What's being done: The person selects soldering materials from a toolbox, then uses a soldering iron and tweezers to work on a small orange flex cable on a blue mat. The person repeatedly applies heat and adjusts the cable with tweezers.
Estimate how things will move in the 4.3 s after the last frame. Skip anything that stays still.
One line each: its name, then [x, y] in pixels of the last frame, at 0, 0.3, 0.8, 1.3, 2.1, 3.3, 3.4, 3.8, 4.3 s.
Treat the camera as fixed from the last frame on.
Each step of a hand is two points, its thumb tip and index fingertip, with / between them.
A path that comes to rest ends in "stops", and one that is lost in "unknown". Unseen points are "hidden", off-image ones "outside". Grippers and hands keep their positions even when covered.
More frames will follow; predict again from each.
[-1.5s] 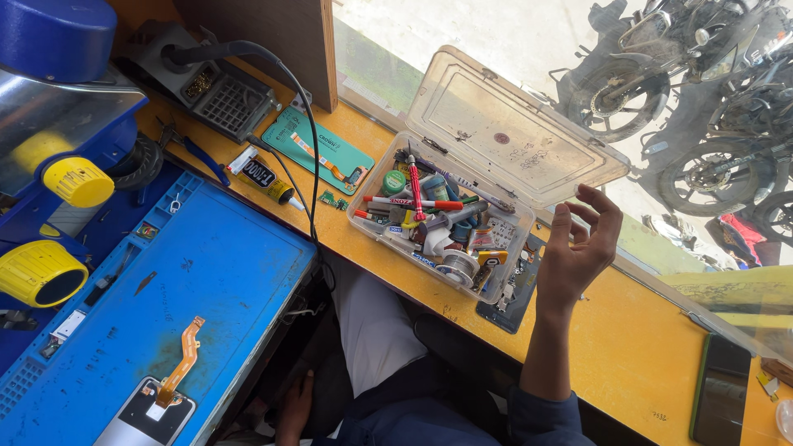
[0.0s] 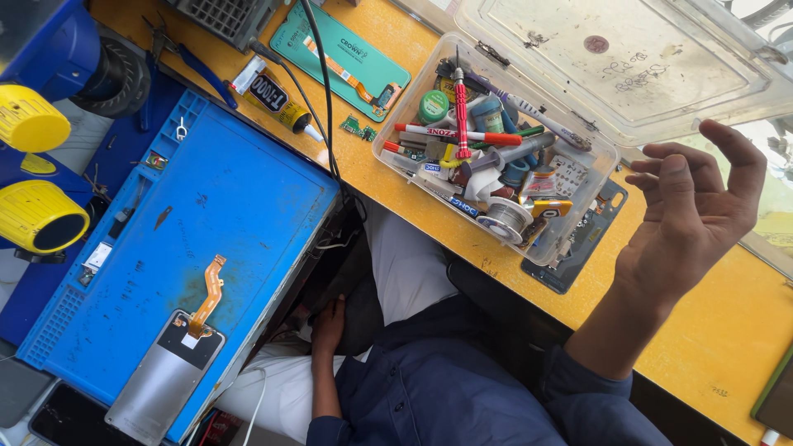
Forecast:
clear plastic toolbox: [506, 142] [506, 142] [506, 142] [506, 142] [506, 142] [486, 168] stops
gray paste syringe: [508, 154] [508, 154] [508, 154] [508, 154] [508, 154] [508, 154] [519, 159] [570, 182] [583, 155]
left hand: [346, 281]/[342, 283] [345, 281]/[345, 285] [345, 281]/[342, 286] [345, 281]/[345, 287] [455, 243]/[472, 223] [451, 254]/[452, 259] [451, 254]/[452, 258] [453, 257]/[453, 260] [453, 260]/[451, 266]
right hand: [671, 156]/[708, 135] [673, 166]/[707, 141] [671, 162]/[705, 141] [661, 167]/[697, 144] [663, 166]/[700, 143] [481, 240]/[464, 184] [481, 234]/[472, 185] [557, 179]/[571, 176] [599, 187]/[617, 179]

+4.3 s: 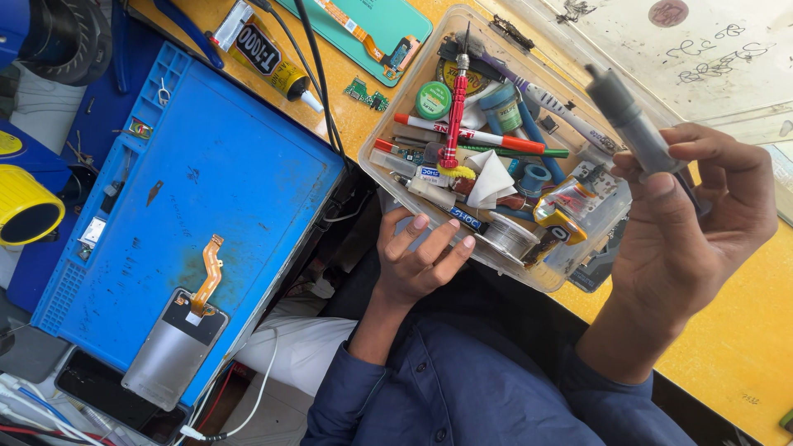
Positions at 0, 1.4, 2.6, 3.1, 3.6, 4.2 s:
solder wire spool: [507, 239] [441, 228] [288, 255] [318, 241] [279, 278] [232, 349]
gray paste syringe: [644, 139] [689, 175] [545, 199] [706, 236] [630, 211] [659, 218]
red and white marker: [470, 134] [470, 134] [477, 153] [596, 131] [539, 108] [518, 85]
left hand: [471, 236]/[468, 246] [471, 253]/[421, 202] [231, 295]/[256, 237] [278, 287]/[282, 225] [219, 330]/[259, 256] [140, 405]/[195, 319]
right hand: [655, 173]/[680, 164] [734, 202]/[728, 192] [520, 193]/[541, 180] [628, 188]/[659, 185] [612, 174]/[630, 139] [631, 188]/[685, 144]

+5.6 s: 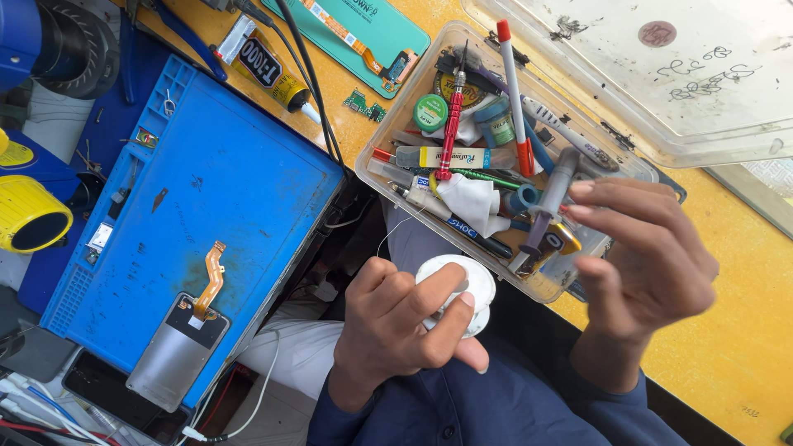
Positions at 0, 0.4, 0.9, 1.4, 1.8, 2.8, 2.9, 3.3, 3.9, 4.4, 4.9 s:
solder wire spool: [455, 295] [451, 296] [412, 309] [400, 296] [395, 292] [387, 349] [383, 319] [376, 296] [397, 302] [442, 288] [508, 132]
left hand: [493, 362]/[460, 307] [485, 356]/[471, 334] [402, 331]/[368, 298] [386, 316]/[376, 313] [384, 334]/[371, 329] [365, 320]/[361, 316] [368, 316]/[365, 313] [377, 321]/[368, 319] [386, 320]/[377, 317] [383, 296]/[370, 272] [393, 264]/[364, 238]
right hand: [571, 248]/[590, 205] [558, 330]/[549, 260] [404, 338]/[421, 259] [380, 316]/[420, 283] [383, 340]/[379, 288] [413, 381]/[375, 313] [402, 354]/[380, 286] [378, 340]/[378, 276] [396, 336]/[374, 294] [437, 329]/[438, 270] [576, 219]/[554, 192]

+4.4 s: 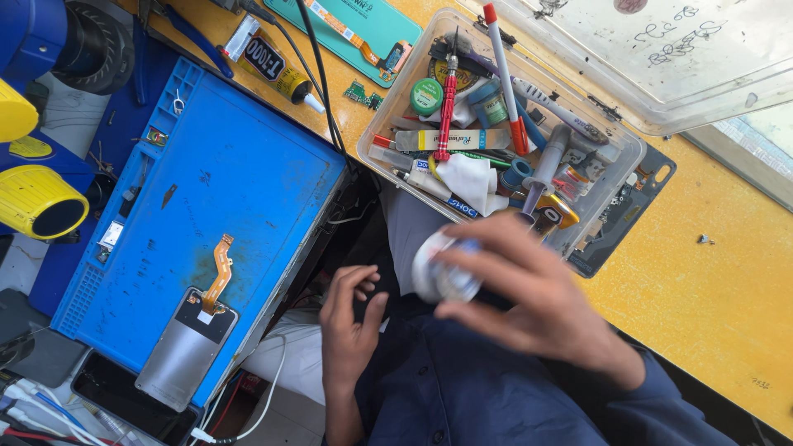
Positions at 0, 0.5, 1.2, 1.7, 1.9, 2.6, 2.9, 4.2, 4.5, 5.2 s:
solder wire spool: [446, 269] [501, 109] stops
gray paste syringe: [545, 171] [546, 172] [653, 172] [658, 154] [587, 155] [466, 205] stops
small white cloth: [471, 181] [471, 181] [471, 181] [471, 181] [471, 181] [478, 192] [548, 152] [496, 194] stops
left hand: [388, 291]/[374, 268] [396, 266]/[366, 242] [423, 263]/[413, 245] [476, 252]/[474, 254] [475, 253]/[473, 255] [479, 250]/[476, 252] [482, 250]/[478, 251] [478, 244]/[476, 249] stops
right hand: [443, 311]/[441, 251] [572, 197]/[549, 171] [681, 181]/[688, 167] [634, 178]/[687, 149] [595, 173]/[602, 162] [477, 216]/[467, 168] [565, 149]/[565, 139] [537, 169]/[539, 139] [489, 226]/[469, 196] [509, 251]/[489, 235]

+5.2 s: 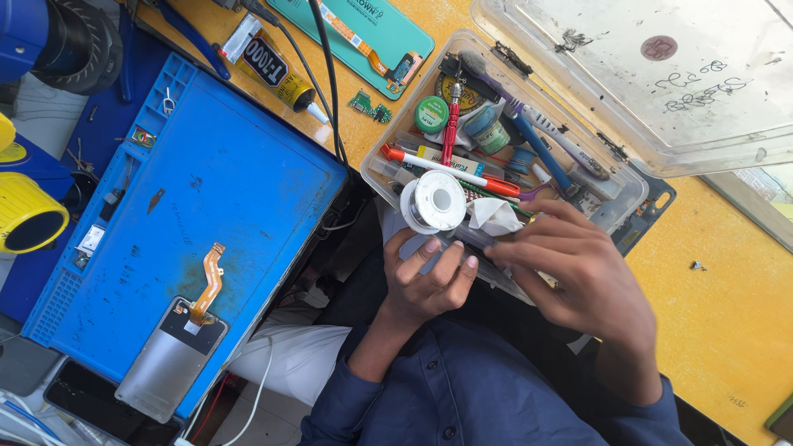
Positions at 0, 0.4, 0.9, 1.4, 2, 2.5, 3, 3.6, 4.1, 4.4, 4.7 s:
solder wire spool: [434, 202] [434, 202] [434, 202] [434, 202] [659, 174] [635, 164] [647, 172] [675, 165] [654, 178] [627, 185] [574, 208]
small white cloth: [493, 216] [501, 139] stops
right hand: [506, 267]/[488, 251] [546, 220]/[522, 210] [539, 208]/[520, 187] [485, 234]/[436, 195] [604, 196]/[681, 144] [597, 184]/[673, 136] [616, 188]/[707, 141] [684, 168]/[707, 143] [656, 176]/[690, 146] [621, 192]/[664, 148] [589, 231]/[610, 163]

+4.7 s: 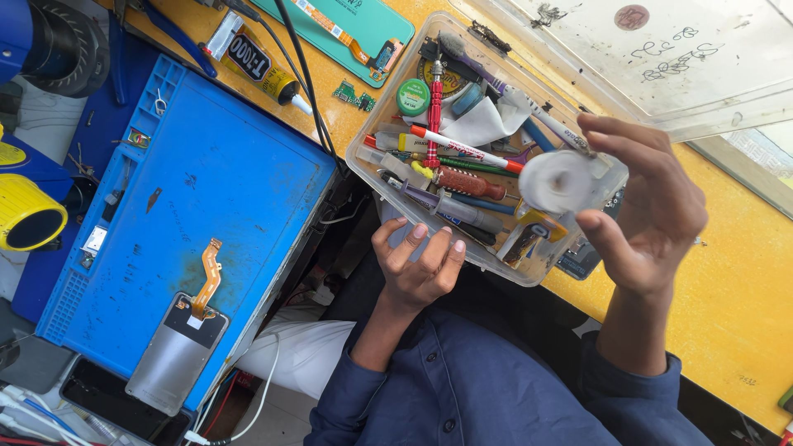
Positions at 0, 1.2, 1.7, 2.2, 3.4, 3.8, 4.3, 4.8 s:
clear plastic toolbox: [496, 142] [472, 166] stops
solder wire spool: [559, 183] [514, 201] stops
yellowish flux syringe with purple plunger: hidden hidden hidden [143, 364] [285, 148] [295, 116] [303, 116] [311, 110]
left hand: [459, 239]/[459, 249] [490, 186]/[527, 174] [334, 281]/[325, 274] [176, 375]/[162, 387] [279, 237]/[229, 231] [281, 224]/[252, 217] [286, 220]/[259, 215] [286, 219]/[260, 213]
right hand: [578, 208]/[599, 138] [586, 112]/[589, 102] unknown

